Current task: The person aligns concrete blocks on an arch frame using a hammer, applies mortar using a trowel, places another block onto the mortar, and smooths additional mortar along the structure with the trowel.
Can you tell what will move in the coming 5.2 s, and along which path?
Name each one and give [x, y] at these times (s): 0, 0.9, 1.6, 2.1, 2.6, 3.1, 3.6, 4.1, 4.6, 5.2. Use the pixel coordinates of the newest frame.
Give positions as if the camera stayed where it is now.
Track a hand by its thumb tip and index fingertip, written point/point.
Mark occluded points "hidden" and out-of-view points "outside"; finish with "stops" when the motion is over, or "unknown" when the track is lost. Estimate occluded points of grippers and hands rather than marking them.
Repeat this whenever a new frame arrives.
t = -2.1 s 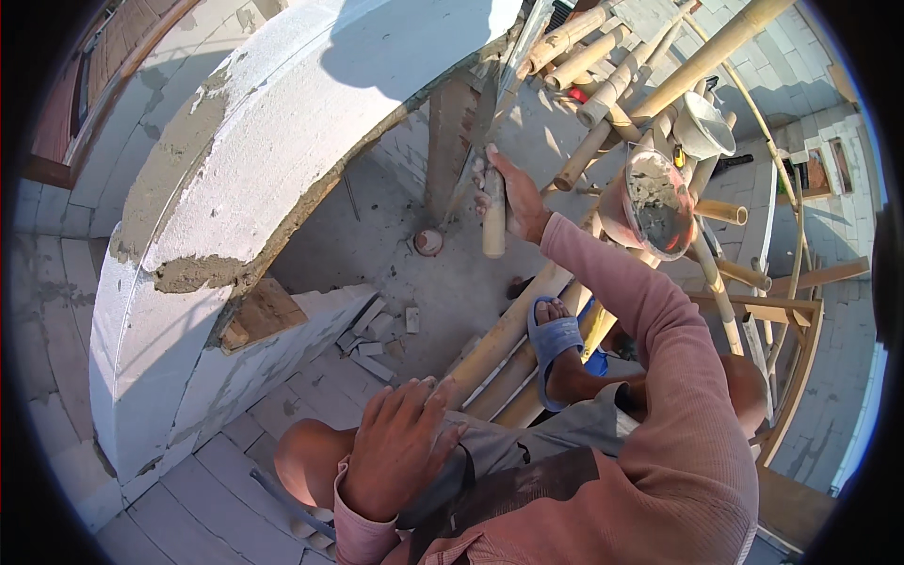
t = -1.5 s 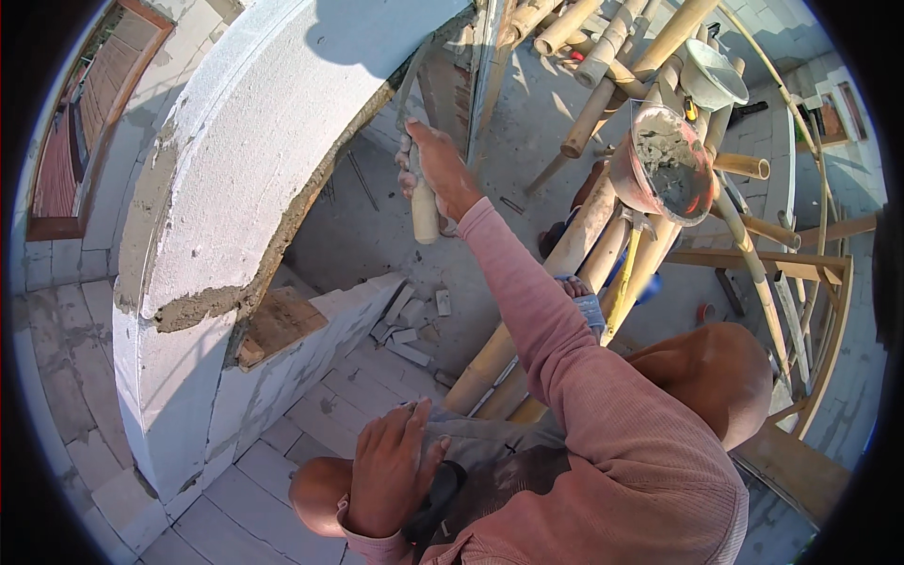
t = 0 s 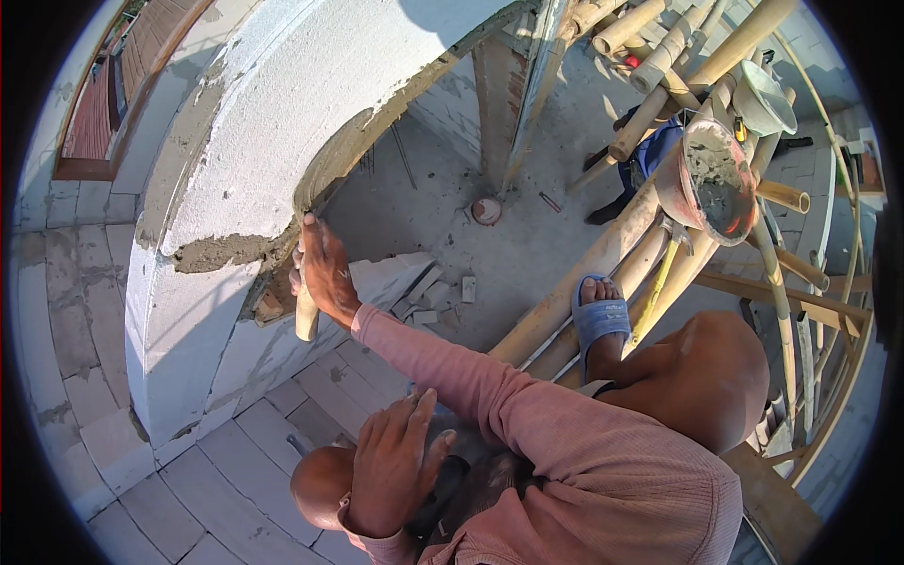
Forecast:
steel trowel with wooden handle: [308, 212] [506, 68] [414, 149] [458, 108] [491, 276] [764, 384] [721, 449] [727, 425] [718, 417] [725, 401]
left hand: [446, 440]/[430, 399] [447, 426]/[438, 381] [459, 422]/[446, 375] [461, 429]/[443, 377] [445, 419]/[434, 404] [368, 472]/[376, 445] outside/[236, 12] [341, 9]/[330, 6] [338, 38]/[327, 13] [344, 43]/[337, 13]
right hand: [310, 218]/[304, 245] [500, 55]/[491, 78] [425, 154]/[407, 192] [466, 95]/[454, 121] [477, 268]/[480, 293] [750, 436]/[738, 451] [719, 519]/[720, 487] [732, 494]/[731, 461] [728, 484]/[729, 450] [746, 463]/[739, 440]

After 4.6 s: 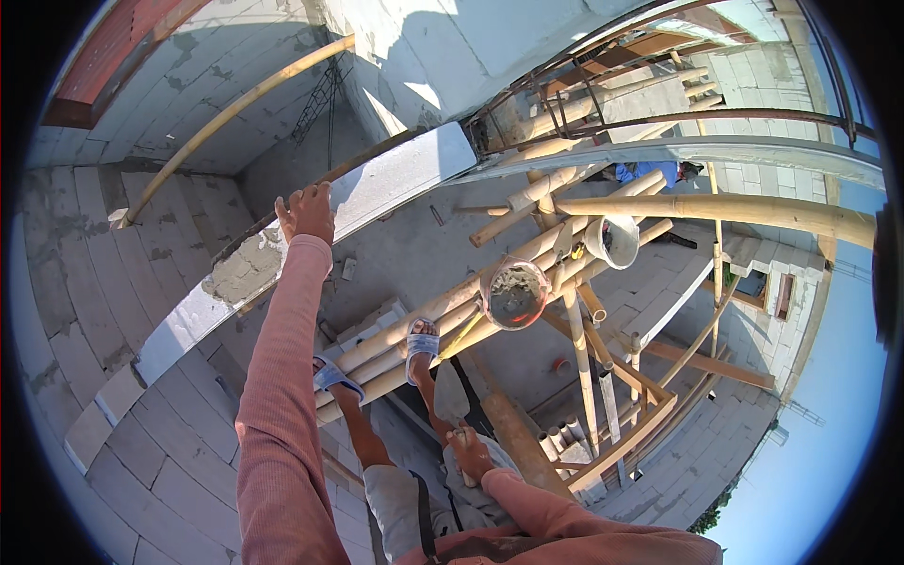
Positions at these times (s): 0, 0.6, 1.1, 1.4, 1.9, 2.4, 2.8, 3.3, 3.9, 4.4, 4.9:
steel trowel with wooden handle: [453, 407] [457, 401] [462, 386] [476, 389] [488, 401] [476, 431] [470, 433] [463, 409] [507, 323] [417, 240] [421, 216]
left hand: [328, 212]/[325, 184] [330, 215]/[329, 179] [329, 215]/[330, 177] [327, 208]/[331, 177] [341, 204]/[340, 173] [350, 200]/[338, 169] [351, 194]/[342, 170] [337, 200]/[334, 168] [349, 225]/[328, 171] [346, 226]/[329, 170] unknown
right hand: [450, 434]/[462, 424] [458, 428]/[467, 421] [466, 425]/[474, 408] [477, 424]/[493, 405] [491, 429]/[505, 410] [474, 440]/[487, 419] [472, 441]/[485, 425] [463, 451]/[479, 433] [507, 351]/[498, 350] [427, 244]/[407, 247] [438, 207]/[417, 210]

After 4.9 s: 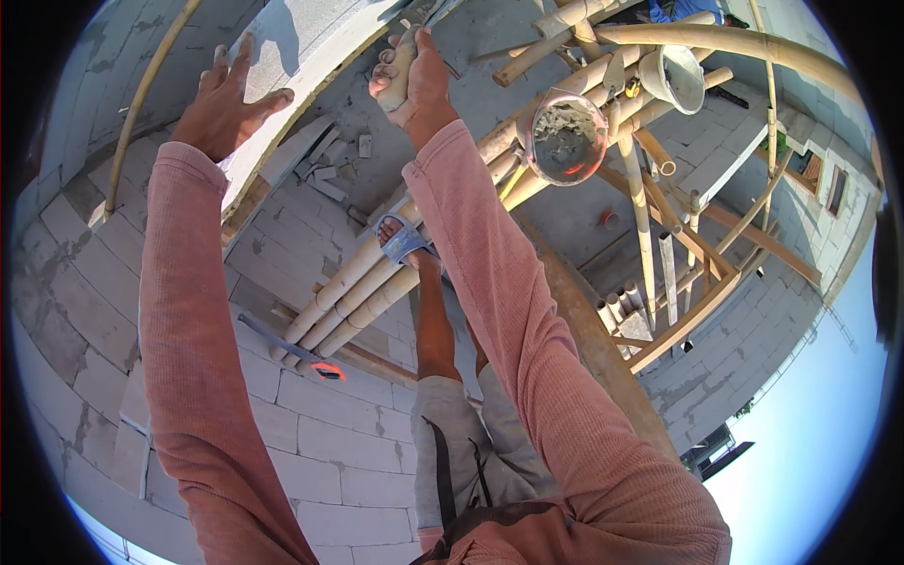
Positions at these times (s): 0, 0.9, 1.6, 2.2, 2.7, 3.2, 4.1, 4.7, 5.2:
steel trowel with wooden handle: [405, 49] [392, 48] [388, 88] [579, 160] [555, 160] stops
yellow-handled claw hammer: [511, 181] [511, 181] [511, 181] [511, 181] [518, 193] [521, 213] hidden hidden hidden
right hand: [427, 29]/[396, 41] [424, 29]/[382, 37] [404, 93]/[377, 120] [571, 184]/[567, 185] [501, 206]/[520, 210] [521, 236]/[528, 237] outside outside outside

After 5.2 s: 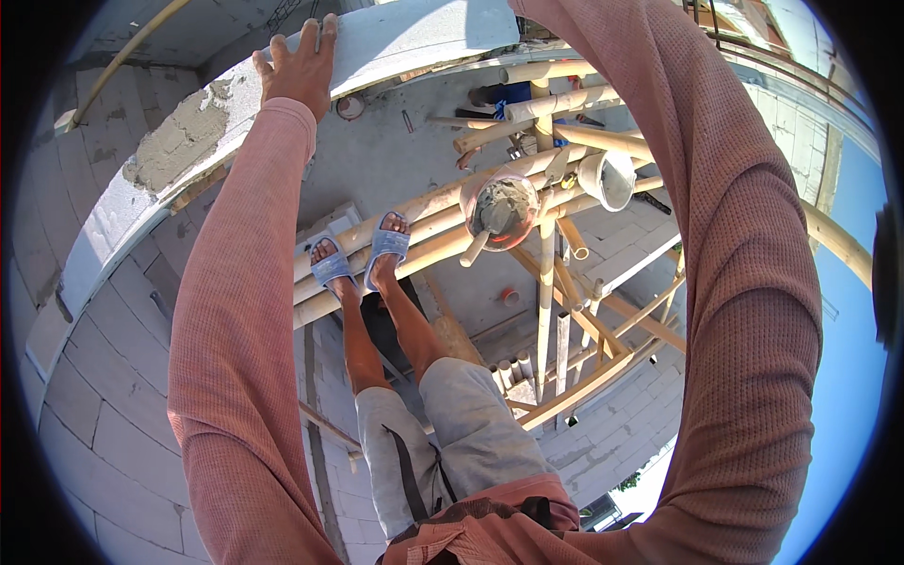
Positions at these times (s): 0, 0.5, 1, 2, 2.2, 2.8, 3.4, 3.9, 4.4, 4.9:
yellow-handled claw hammer: hidden hidden [501, 268] [448, 343] [435, 343] [424, 354] [428, 330] [437, 253] [439, 236] [425, 244]
left hand: [309, 79]/[332, 19] [319, 88]/[335, 16] [318, 96]/[337, 27] [278, 54]/[266, 29] [169, 111]/[170, 99] [164, 141]/[166, 117] [135, 214]/[119, 179] [97, 227]/[89, 197] [66, 208]/[61, 208] [77, 226]/[74, 229]
right hand: outside outside [472, 305]/[476, 318] [458, 376]/[477, 385] [452, 379]/[475, 391] [442, 384]/[463, 394] [448, 361]/[442, 384] [426, 272]/[420, 285] [415, 250]/[420, 259] [487, 237]/[475, 243]

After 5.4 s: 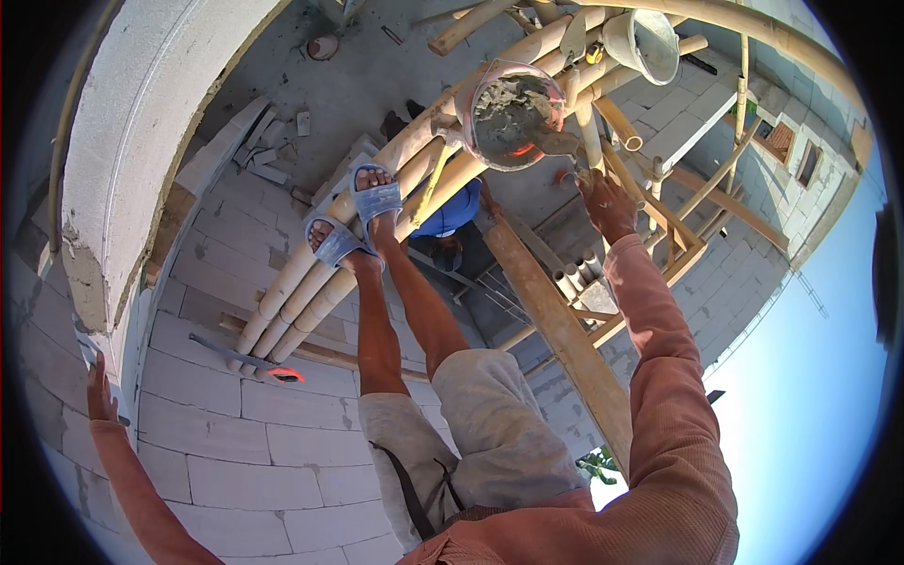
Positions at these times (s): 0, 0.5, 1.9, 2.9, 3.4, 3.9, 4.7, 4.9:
steel trowel with wooden handle: [569, 147] [539, 147] [243, 262] hidden hidden hidden [53, 246] [42, 259]
right hand: [580, 191]/[595, 177] [560, 168]/[551, 147] [437, 207]/[418, 146] unknown

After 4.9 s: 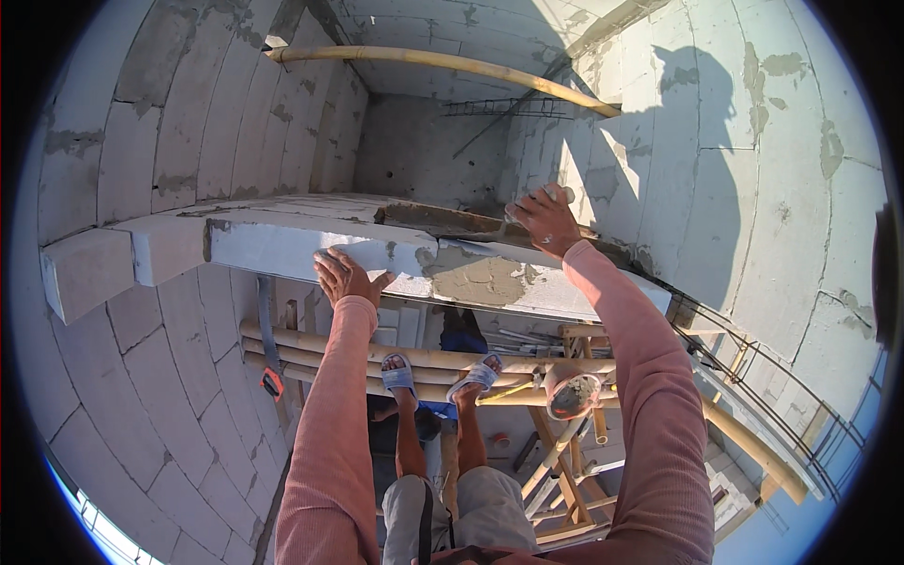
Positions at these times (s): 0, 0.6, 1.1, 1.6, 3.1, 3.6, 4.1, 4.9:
steel trowel with wooden handle: [501, 229] [477, 219] [491, 230] [522, 234] [479, 231] [493, 242] [505, 228] [492, 240]
right hand: [529, 220]/[511, 208] [518, 212]/[499, 194] [532, 224]/[513, 210] [566, 229]/[547, 213] [535, 237]/[518, 215] [546, 238]/[520, 226] [555, 221]/[531, 206] [540, 230]/[520, 222]

